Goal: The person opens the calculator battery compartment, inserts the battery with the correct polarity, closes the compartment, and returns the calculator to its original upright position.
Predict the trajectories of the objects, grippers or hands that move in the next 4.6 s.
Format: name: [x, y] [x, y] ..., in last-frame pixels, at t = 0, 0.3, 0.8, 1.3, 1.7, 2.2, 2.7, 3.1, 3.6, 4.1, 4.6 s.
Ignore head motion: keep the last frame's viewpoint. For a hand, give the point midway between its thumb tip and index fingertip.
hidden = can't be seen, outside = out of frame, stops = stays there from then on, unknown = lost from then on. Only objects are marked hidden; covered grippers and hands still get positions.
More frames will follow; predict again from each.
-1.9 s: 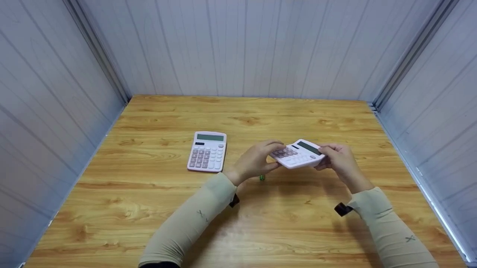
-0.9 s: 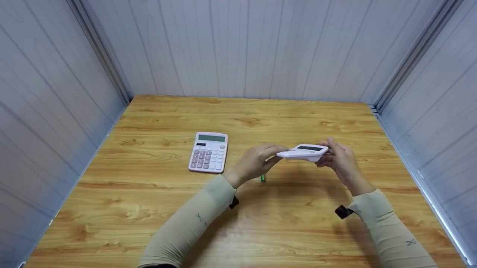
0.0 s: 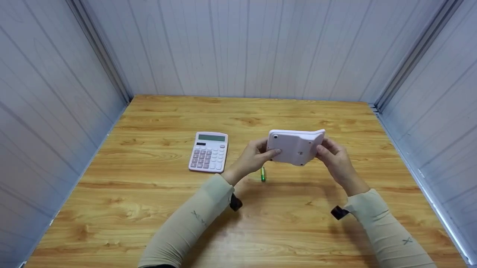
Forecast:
pale pink calculator: [295, 147] [294, 146] [293, 146] [290, 146] [288, 145] [282, 144] [278, 143] stops
pale pink battery cover: hidden [306, 152] [304, 151] [302, 150] [300, 148] [294, 144] [291, 143] stops
left hand: [280, 146] [279, 144] [277, 143] [275, 142] [273, 142] [269, 139] [266, 137] [264, 136] [267, 137] [268, 138] [264, 137]
right hand: [312, 140] [309, 142] [306, 143] [305, 143] [308, 139] [299, 137] [291, 137] [287, 137] stops

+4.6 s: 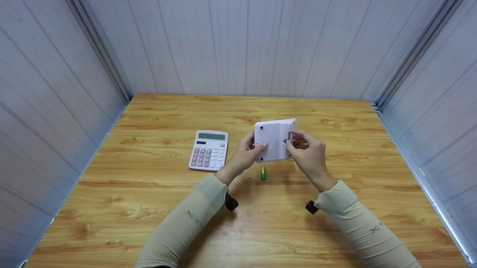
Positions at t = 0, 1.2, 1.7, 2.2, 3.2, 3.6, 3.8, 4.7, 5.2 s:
pale pink calculator: [274, 140] [262, 136] [257, 134] [253, 133] [247, 133] [245, 133] [243, 134] [234, 133] [231, 135]
pale pink battery cover: [291, 138] [307, 141] [317, 145] [326, 151] [325, 159] [326, 160] stops
left hand: [264, 135] [251, 131] [246, 129] [243, 130] [236, 129] [233, 129] [232, 129] [222, 128] [219, 130]
right hand: [287, 136] [303, 138] [313, 144] [321, 151] [322, 160] [319, 155] [314, 153] [281, 158] [269, 163]

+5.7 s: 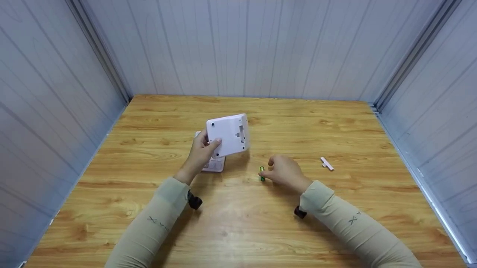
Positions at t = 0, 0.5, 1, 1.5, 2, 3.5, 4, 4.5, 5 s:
pale pink calculator: [228, 136] [228, 135] [228, 135] [228, 135] [230, 136] [241, 137] [249, 139] [252, 139] [253, 141]
green battery: [262, 173] [262, 173] [260, 172] [259, 168] [259, 159] [265, 142] [270, 137] [271, 138] [268, 142]
left hand: [216, 131] [216, 131] [216, 131] [217, 132] [219, 131] [230, 132] [238, 133] [241, 134] [242, 135]
right hand: [263, 170] [261, 175] [259, 174] [257, 170] [257, 161] [262, 145] [266, 136] stops

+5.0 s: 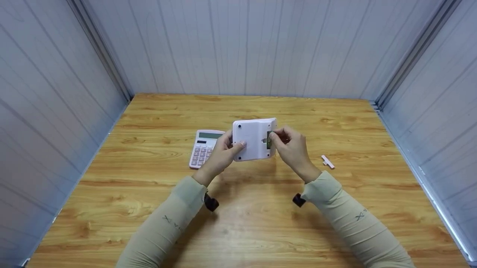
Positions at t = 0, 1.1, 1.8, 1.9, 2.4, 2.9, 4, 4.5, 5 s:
right hand: [269, 134] [268, 132] [268, 135] [269, 135] [281, 135] [296, 137] [317, 146] [320, 151] [320, 157]

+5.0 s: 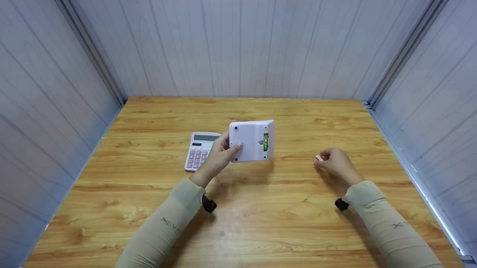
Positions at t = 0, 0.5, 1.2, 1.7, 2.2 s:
pale pink battery cover: [320, 159] [320, 159] [317, 154] [313, 151] [306, 148]
right hand: [315, 157] [315, 158] [312, 155] [308, 151] [302, 148]

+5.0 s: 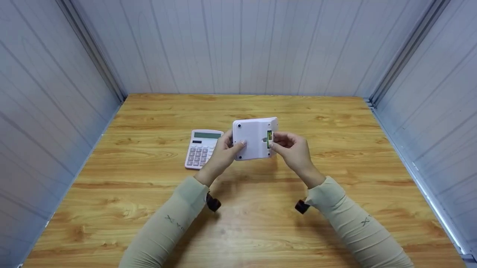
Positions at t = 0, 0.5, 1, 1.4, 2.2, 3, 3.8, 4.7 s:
pale pink calculator: [255, 138] [255, 139] [256, 139] [257, 140] [257, 140] [258, 140] [259, 136] [268, 140]
left hand: [243, 133] [244, 133] [245, 134] [247, 135] [245, 134] [245, 134] [250, 134] [259, 148]

